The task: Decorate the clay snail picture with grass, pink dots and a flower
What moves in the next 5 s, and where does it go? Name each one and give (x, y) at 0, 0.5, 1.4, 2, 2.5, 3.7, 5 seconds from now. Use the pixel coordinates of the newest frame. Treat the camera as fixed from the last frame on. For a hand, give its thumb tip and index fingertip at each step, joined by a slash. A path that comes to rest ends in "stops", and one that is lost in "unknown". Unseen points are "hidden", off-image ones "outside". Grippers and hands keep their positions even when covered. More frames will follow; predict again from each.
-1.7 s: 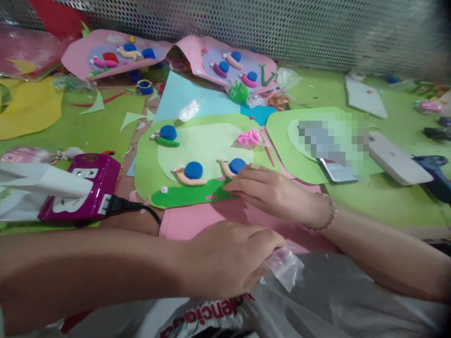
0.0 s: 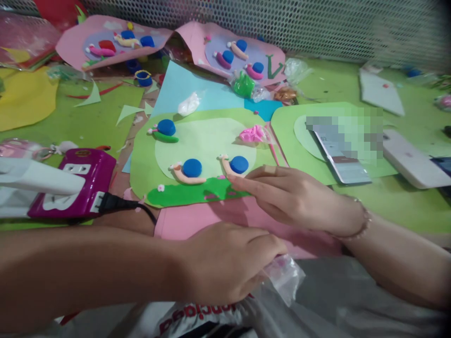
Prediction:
clear plastic bag of pink-purple clay: (284, 274) (280, 266) (279, 261) (280, 263) (279, 263) (280, 265) (265, 246)
left hand: (269, 273)/(285, 259) (268, 260)/(266, 255) (270, 254)/(267, 252) (270, 257)/(266, 255) (267, 256)/(267, 255) (268, 255)/(268, 255) (269, 256)/(256, 253)
right hand: (261, 192)/(231, 179) (251, 208)/(226, 193) (253, 197)/(229, 190) (251, 190)/(230, 187) (252, 201)/(241, 197) (254, 206)/(237, 199) (295, 258)/(280, 264)

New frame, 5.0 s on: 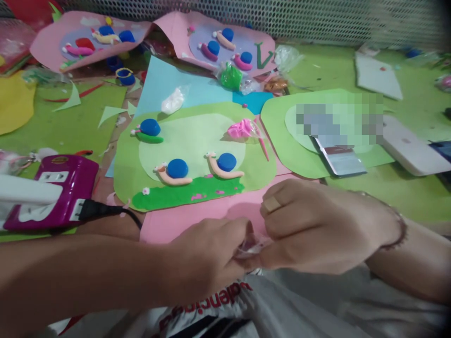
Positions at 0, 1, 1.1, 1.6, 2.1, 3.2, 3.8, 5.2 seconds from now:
clear plastic bag of pink-purple clay: (251, 247) (252, 236) (251, 231) (247, 229) (250, 240) (270, 310) (272, 295) (263, 292)
left hand: (257, 257)/(244, 253) (241, 238)/(246, 234) (240, 234)/(244, 231) (246, 235)/(230, 236) (245, 247)/(242, 242) (246, 280)/(245, 286) (243, 276)/(245, 281) (235, 266)/(236, 272)
right hand: (276, 260)/(260, 267) (273, 226)/(260, 235) (274, 222)/(265, 231) (263, 224)/(255, 228) (262, 235)/(264, 239) (203, 200)/(204, 201) (210, 205)/(198, 196) (220, 208)/(201, 199)

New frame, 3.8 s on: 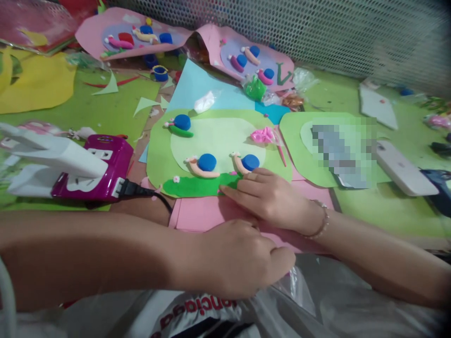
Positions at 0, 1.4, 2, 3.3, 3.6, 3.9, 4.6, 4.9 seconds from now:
clear plastic bag of pink-purple clay: (292, 282) (287, 278) (287, 271) (282, 234) (280, 235) (279, 233) (277, 234) (276, 239)
left hand: (264, 265)/(265, 269) (258, 255)/(258, 260) (259, 258)/(263, 255) (266, 237)/(271, 229) (268, 238)/(262, 233) (272, 234)/(258, 234) (279, 248)/(263, 241) (282, 249)/(262, 244)
right hand: (236, 197)/(224, 189) (247, 201)/(231, 191) (253, 210)/(227, 189) (313, 223)/(286, 228) (319, 238)/(314, 251) unknown

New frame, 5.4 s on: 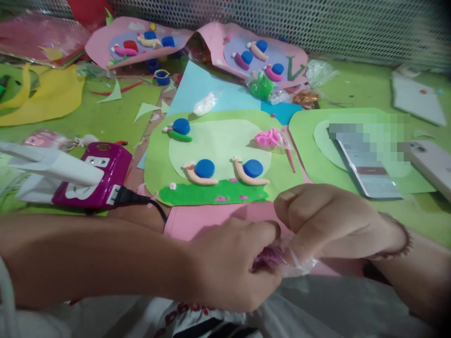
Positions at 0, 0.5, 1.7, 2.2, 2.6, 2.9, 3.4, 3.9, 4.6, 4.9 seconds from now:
clear plastic bag of pink-purple clay: (276, 257) (275, 247) (290, 274) (295, 283) (287, 261) (287, 263) (289, 264) (289, 265) (294, 296) (279, 266)
left hand: (272, 267)/(260, 258) (269, 259)/(260, 252) (267, 273)/(265, 272) (269, 273)/(266, 282) (262, 256)/(256, 262) (262, 258)/(259, 264) (263, 259)/(257, 265) (261, 258)/(257, 265) (274, 285)/(271, 280) (272, 268)/(274, 256)
right hand: (308, 248)/(295, 266) (301, 234)/(291, 238) (242, 176)/(234, 176) (248, 188)/(234, 183) (251, 196)/(234, 181) (254, 198)/(236, 183) (261, 194)/(235, 179) (258, 196)/(235, 181) (346, 257)/(332, 259) (345, 306)/(308, 297)

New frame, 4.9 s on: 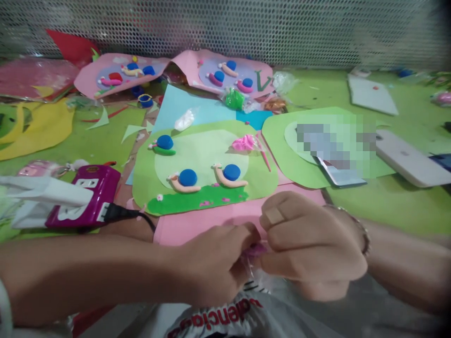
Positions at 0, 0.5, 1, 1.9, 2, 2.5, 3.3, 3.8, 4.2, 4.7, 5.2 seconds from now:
clear plastic bag of pink-purple clay: (255, 257) (247, 250) (244, 247) (258, 259) (272, 289) (275, 311) (277, 300) stops
left hand: (253, 262)/(256, 251) (248, 263)/(248, 253) (248, 263)/(242, 253) (254, 276)/(249, 263) (255, 297)/(251, 281) (266, 324)/(262, 294) (258, 304)/(257, 286) (257, 303)/(259, 282) (256, 300)/(258, 284) stops
right hand: (295, 278)/(273, 279) (273, 254)/(252, 264) (255, 250)/(255, 258) (250, 222)/(257, 215) (228, 209)/(233, 208) (194, 199)/(177, 194) (212, 206)/(176, 189) (210, 210)/(185, 199) (212, 202)/(190, 191) (211, 208)/(192, 201) (211, 212)/(194, 207)

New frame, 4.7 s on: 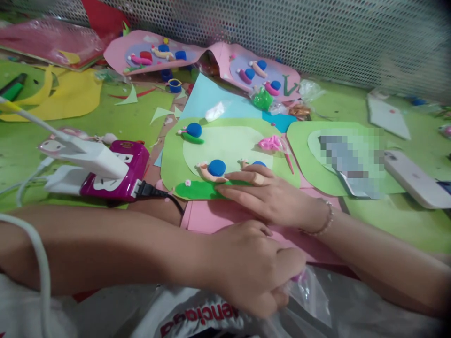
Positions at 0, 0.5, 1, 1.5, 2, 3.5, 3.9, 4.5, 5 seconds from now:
clear plastic bag of pink-purple clay: (309, 287) (308, 290) (309, 288) (307, 290) (309, 292) (281, 234) (285, 244) stops
left hand: (284, 287)/(284, 273) (285, 286)/(285, 273) (286, 286)/(286, 274) (286, 287)/(287, 278) (285, 291)/(285, 280) (268, 239)/(271, 231) (273, 253)/(271, 247) (279, 256)/(274, 249) (280, 256)/(276, 247)
right hand: (242, 200)/(221, 190) (242, 203)/(223, 197) (240, 205)/(220, 195) (241, 210)/(221, 193) (244, 208)/(224, 192) (301, 231)/(289, 235) (300, 245)/(295, 247) (306, 243)/(301, 251) (315, 248)/(316, 261)

